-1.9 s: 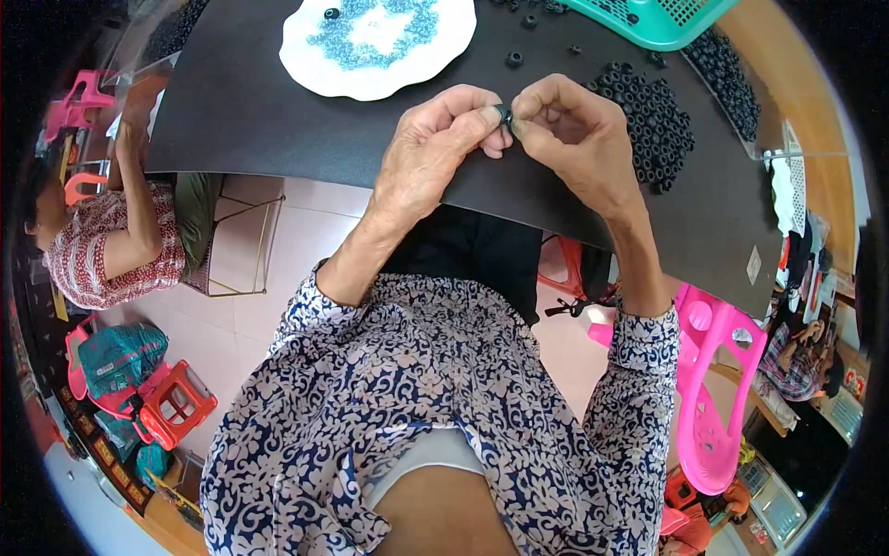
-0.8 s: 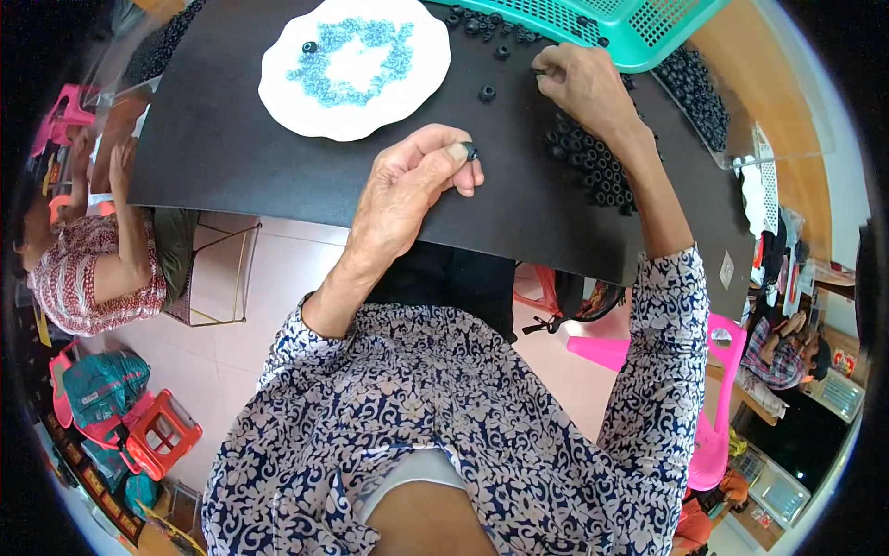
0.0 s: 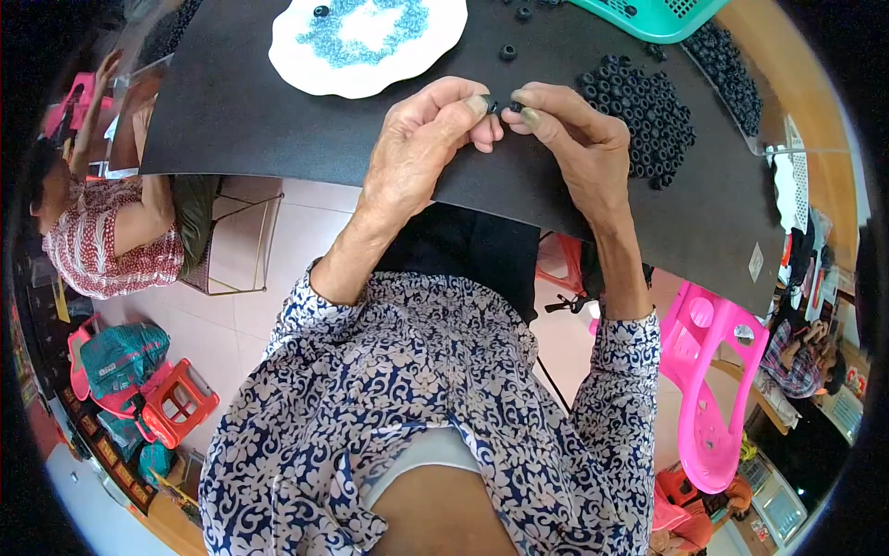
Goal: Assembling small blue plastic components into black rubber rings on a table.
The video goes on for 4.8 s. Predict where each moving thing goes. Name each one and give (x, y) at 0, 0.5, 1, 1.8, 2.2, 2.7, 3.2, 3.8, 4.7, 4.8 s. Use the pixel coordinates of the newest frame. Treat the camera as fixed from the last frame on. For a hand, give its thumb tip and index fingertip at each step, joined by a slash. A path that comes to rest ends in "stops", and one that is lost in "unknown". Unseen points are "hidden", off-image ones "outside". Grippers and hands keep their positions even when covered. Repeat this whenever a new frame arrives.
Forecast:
black rubber ring: (490, 104) (492, 105) (495, 112) (507, 111) (518, 119) (517, 118) (535, 96) hidden hidden hidden
small black plastic insert: (515, 107) (509, 112) (510, 119) (519, 118) (526, 126) (535, 110) (544, 96) hidden hidden hidden
black rubber ring: hidden hidden hidden hidden hidden hidden hidden hidden (561, 60) (542, 65)
left hand: (475, 101)/(496, 106) (480, 103)/(499, 109) (487, 114)/(501, 114) (501, 111)/(515, 112) (511, 114)/(525, 120) (512, 118)/(526, 119) (522, 87)/(535, 103) (508, 116)/(517, 126) (507, 104)/(518, 112) (501, 90)/(514, 95)
right hand: (531, 121)/(524, 97) (523, 130)/(518, 104) (521, 138)/(515, 109) (527, 134)/(524, 111) (529, 138)/(532, 105) (525, 131)/(530, 104) (534, 120)/(535, 77) (724, 39)/(726, 39) (568, 71)/(566, 51) (551, 79)/(547, 51)

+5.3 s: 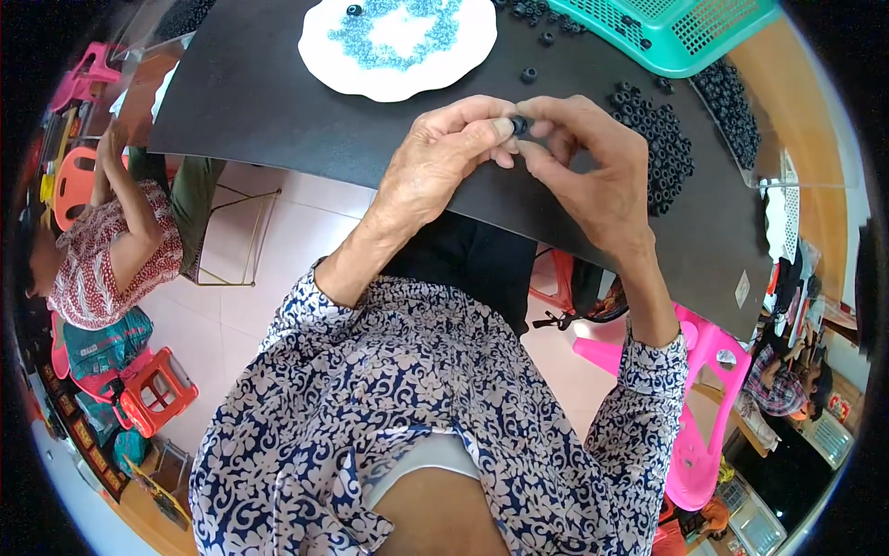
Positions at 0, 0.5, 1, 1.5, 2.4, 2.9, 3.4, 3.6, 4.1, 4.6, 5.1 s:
black rubber ring: (518, 125) (487, 151) (481, 175) (485, 168) (481, 148) (485, 112) (490, 117) (499, 116) (500, 140) stops
left hand: (503, 120)/(522, 117) (481, 159)/(495, 155) (468, 188)/(477, 175) (478, 183)/(484, 170) (469, 156)/(483, 145) (471, 117)/(489, 105) (478, 119)/(491, 110) (484, 119)/(501, 111) (487, 134)/(505, 132) (490, 144)/(504, 146) (492, 146)/(506, 144)
right hand: (536, 145)/(529, 109) (456, 42)/(440, 30) (371, 35)/(364, 24) (370, 49)/(357, 37) (428, 47)/(430, 34) (527, 124)/(533, 117) (521, 130)/(520, 122) (523, 133)/(523, 112) (512, 158)/(509, 123) (549, 26)/(545, 12) (527, 43)/(518, 23)

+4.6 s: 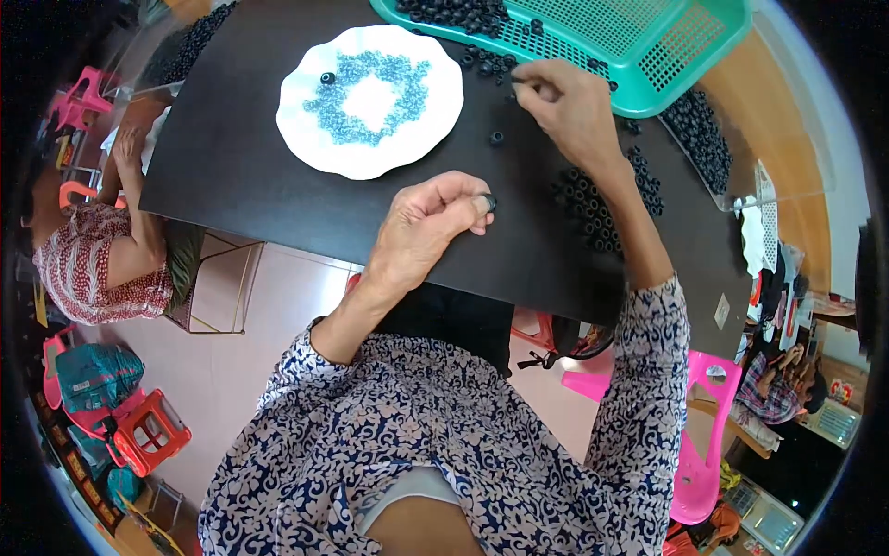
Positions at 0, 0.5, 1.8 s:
black rubber ring: (489, 203) (489, 202) (432, 238)
left hand: (478, 201)/(491, 202) (480, 203)/(493, 200) (423, 242)/(436, 231)
right hand: (527, 85)/(523, 72) (508, 103)/(500, 84) (446, 132)/(433, 116)

